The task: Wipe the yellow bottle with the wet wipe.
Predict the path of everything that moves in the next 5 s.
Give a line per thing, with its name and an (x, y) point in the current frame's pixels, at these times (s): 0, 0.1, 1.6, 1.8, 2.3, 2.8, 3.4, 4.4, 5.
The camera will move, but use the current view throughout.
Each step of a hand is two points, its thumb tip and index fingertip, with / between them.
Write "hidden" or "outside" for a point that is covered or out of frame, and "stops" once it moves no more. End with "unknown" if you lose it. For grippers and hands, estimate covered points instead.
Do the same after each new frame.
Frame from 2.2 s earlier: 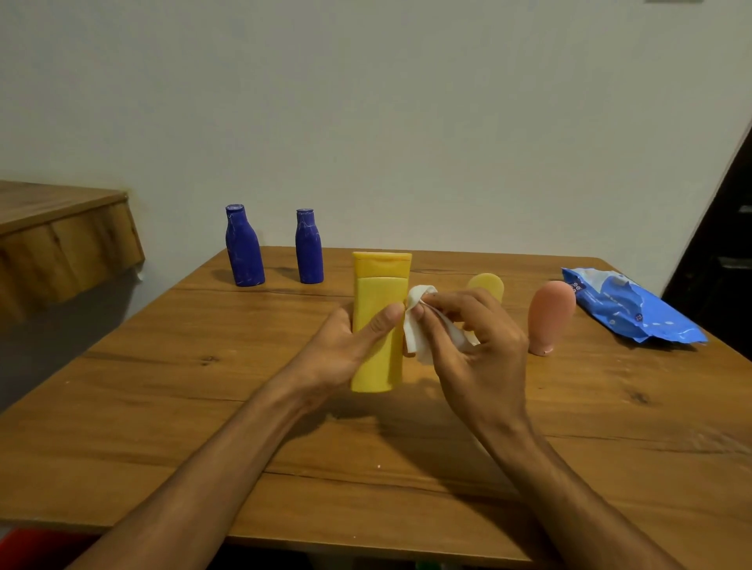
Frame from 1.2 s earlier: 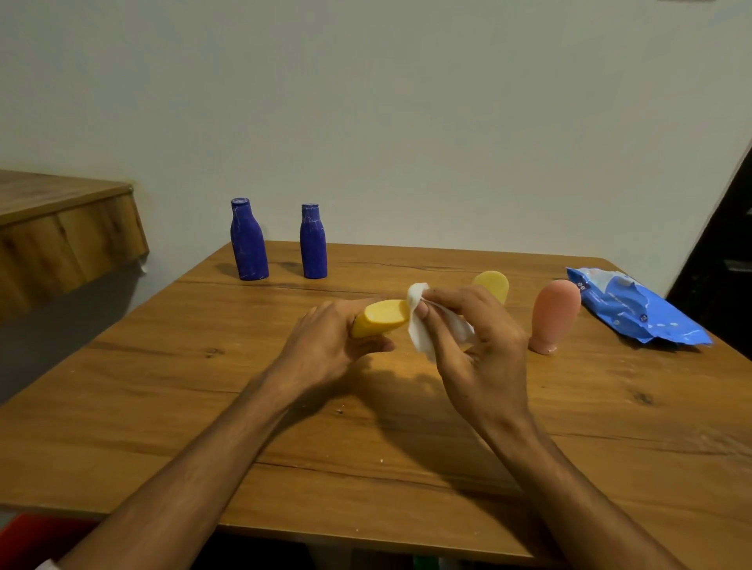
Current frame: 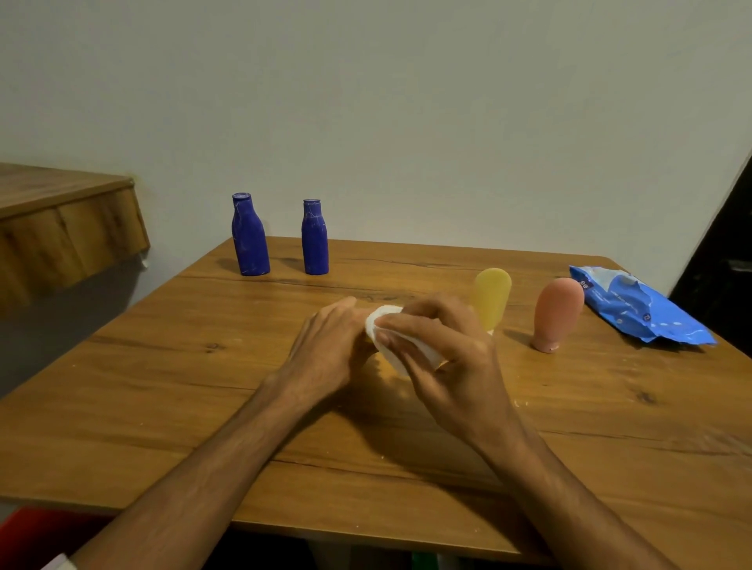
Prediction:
flat yellow bottle: hidden hidden (383, 317) (375, 323) (381, 323) (376, 328) (384, 322) (365, 323) (378, 311)
white wet wipe: (392, 335) (396, 332) (431, 314) (417, 330) (417, 317) (406, 315) (428, 316) (397, 320) (412, 309)
left hand: (382, 345)/(382, 309) (383, 344)/(383, 307) (399, 336)/(405, 304) (397, 334)/(404, 312) (400, 346)/(407, 320) (399, 347)/(406, 320) (383, 322)/(398, 288) (386, 325)/(388, 304) (390, 339)/(392, 296)
right hand: (388, 339)/(384, 313) (387, 344)/(384, 315) (435, 300)/(434, 283) (410, 321)/(407, 307) (418, 316)/(417, 293) (406, 320)/(407, 298) (428, 300)/(424, 282) (398, 337)/(396, 305) (415, 317)/(416, 289)

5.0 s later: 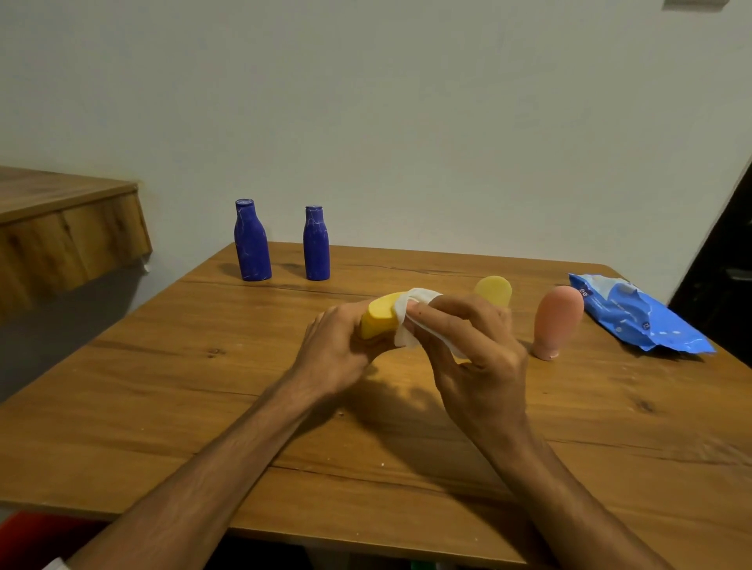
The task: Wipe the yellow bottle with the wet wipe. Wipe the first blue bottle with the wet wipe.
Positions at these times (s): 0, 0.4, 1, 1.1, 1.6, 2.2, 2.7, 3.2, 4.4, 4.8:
flat yellow bottle: (378, 317) (386, 319) (426, 295) (428, 299) (429, 297) (426, 296) (423, 279) stops
white wet wipe: (412, 316) (433, 318) (457, 344) (460, 345) (457, 354) (439, 353) (332, 313) (318, 281) (345, 279) (382, 307)
slim blue bottle: (316, 244) (316, 244) (316, 244) (316, 244) (316, 244) (316, 244) (316, 244) (316, 239) (313, 236) (351, 263)
left hand: (391, 345)/(393, 302) (413, 341)/(404, 299) (449, 302)/(433, 274) (451, 308)/(434, 280) (449, 305)/(433, 277) (435, 312)/(423, 271) (326, 290)/(318, 276) (326, 266)/(311, 246) (336, 257)/(319, 230) (333, 246)/(365, 252)
right hand: (416, 325)/(417, 297) (442, 307)/(447, 283) (463, 319)/(457, 313) (467, 321)/(461, 314) (458, 329)/(456, 320) (437, 330)/(436, 320) (333, 293)/(335, 279) (324, 263)/(332, 258) (351, 252)/(355, 242) (385, 284)/(389, 265)

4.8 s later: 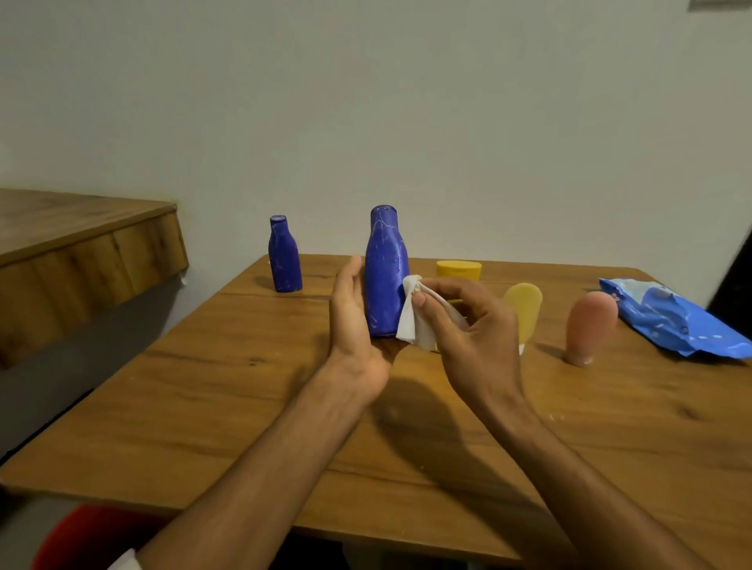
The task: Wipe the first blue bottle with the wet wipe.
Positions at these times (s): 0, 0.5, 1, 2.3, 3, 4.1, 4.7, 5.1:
white wet wipe: (417, 315) (423, 349) (413, 367) (432, 348) (447, 334) (430, 356) (421, 373) (424, 357)
slim blue bottle: (385, 274) (401, 294) (411, 301) (440, 311) (452, 323) (419, 306) (413, 302) (413, 301)
left hand: (369, 258)/(398, 262) (388, 288)/(417, 291) (395, 292)/(432, 304) (425, 302)/(433, 308) (439, 315)/(441, 293) (395, 289)/(447, 312) (394, 287)/(442, 307) (392, 285)/(449, 297)
right hand: (420, 293)/(423, 274) (423, 335)/(424, 311) (410, 364)/(407, 349) (428, 355)/(420, 328) (448, 336)/(442, 301) (429, 349)/(428, 327) (421, 366)/(417, 344) (425, 360)/(422, 334)

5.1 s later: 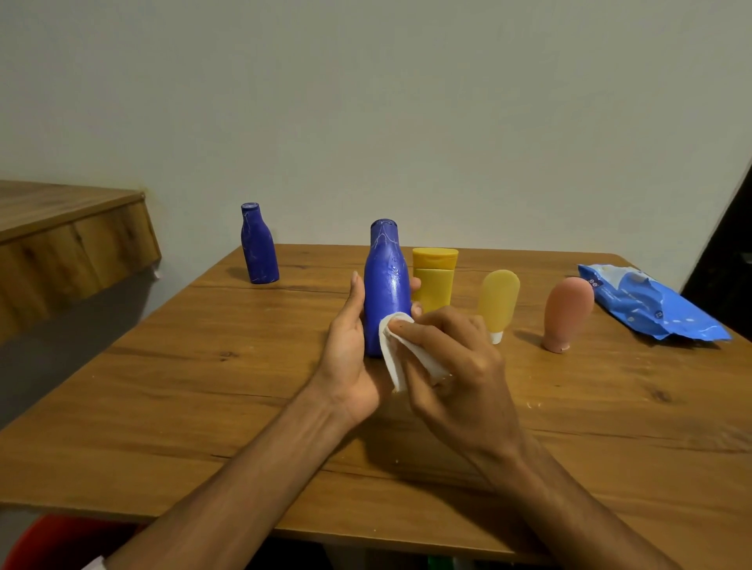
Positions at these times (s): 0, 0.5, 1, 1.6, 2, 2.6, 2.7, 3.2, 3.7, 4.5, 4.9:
white wet wipe: (397, 349) (403, 340) (420, 318) (412, 341) (411, 339) (423, 322) (429, 316) (424, 317) (429, 307) (458, 295) (446, 300)
slim blue bottle: (387, 290) (392, 291) (392, 293) (389, 293) (397, 297) (408, 304) (412, 306) (417, 312) (423, 318) (434, 325) (423, 318)
left hand: (365, 275)/(424, 286) (370, 278)/(415, 284) (373, 280)/(415, 283) (372, 277)/(422, 285) (381, 282)/(424, 290) (394, 285)/(440, 294) (399, 287)/(446, 296) (408, 290)/(450, 308) (420, 297)/(456, 317) (431, 299)/(459, 326) (409, 289)/(458, 314)
right hand: (398, 351)/(395, 325) (405, 344)/(402, 314) (419, 306)/(422, 284) (411, 328)/(411, 309) (410, 332)/(411, 304) (427, 318)/(425, 290) (433, 311)/(433, 281) (432, 318)/(428, 285) (433, 317)/(426, 276) (461, 297)/(462, 261) (456, 303)/(455, 266)

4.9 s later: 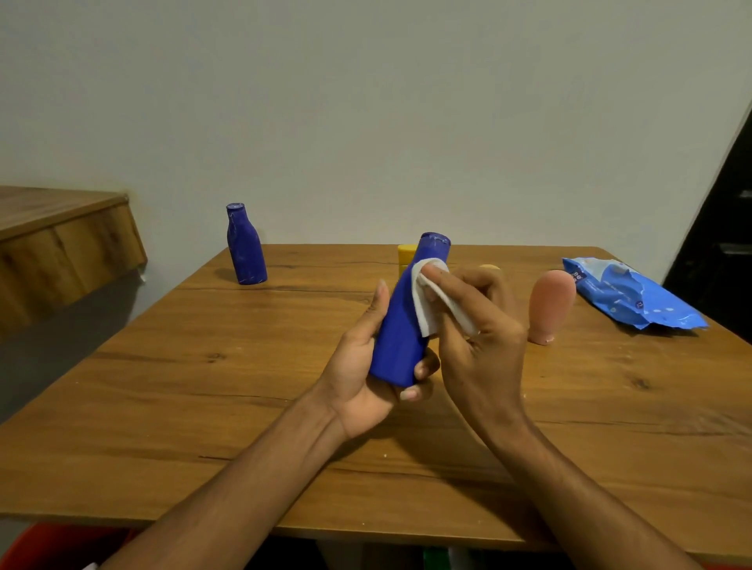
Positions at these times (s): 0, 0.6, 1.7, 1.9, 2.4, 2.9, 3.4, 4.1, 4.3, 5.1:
white wet wipe: (429, 295) (428, 297) (443, 282) (441, 288) (453, 276) (449, 281) (457, 285) (430, 295) (437, 286) (405, 313)
left hand: (392, 285)/(442, 309) (381, 285)/(430, 297) (412, 301)/(428, 325) (410, 302)/(427, 327) (407, 294)/(442, 315) (394, 292)/(443, 310) (394, 293)/(445, 314) (392, 288)/(434, 309) (396, 292)/(434, 314) (396, 296)/(437, 310)
right hand: (439, 298)/(437, 261) (432, 285)/(433, 265) (443, 288)/(444, 251) (441, 290)/(445, 253) (457, 269)/(461, 241) (456, 272)/(457, 252) (458, 276)/(455, 261) (433, 290)/(431, 264) (439, 287)/(440, 257) (415, 314)/(400, 284)

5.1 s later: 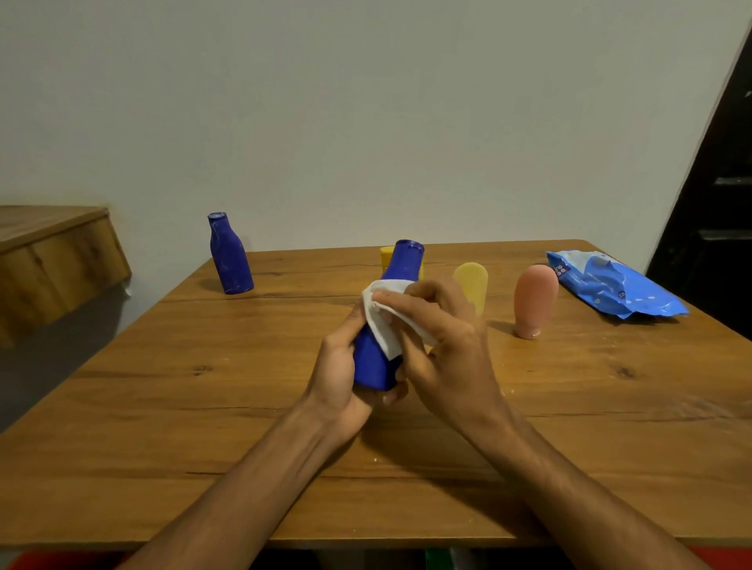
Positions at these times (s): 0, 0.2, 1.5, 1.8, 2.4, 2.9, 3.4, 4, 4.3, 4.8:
white wet wipe: (387, 316) (404, 304) (389, 325) (367, 350) (384, 322) (370, 371) (366, 361) (394, 336) (395, 334) (390, 342)
slim blue bottle: (385, 317) (383, 317) (368, 306) (355, 299) (367, 305) (353, 299) (362, 298) (373, 294) stops
left hand: (377, 299)/(420, 312) (369, 290)/(412, 300) (354, 287)/(395, 292) (339, 280)/(384, 289) (353, 285)/(393, 288) (336, 279)/(381, 293) (355, 282)/(388, 295) (321, 274)/(376, 288) (317, 273)/(369, 275) (322, 276)/(387, 285)
right hand: (397, 317)/(381, 288) (407, 304)/(404, 273) (390, 316)/(383, 294) (371, 342)/(356, 320) (388, 318)/(377, 292) (362, 355)/(349, 336) (371, 353)/(358, 325) (387, 330)/(388, 307) (389, 328)/(389, 305) (384, 335)/(383, 311)

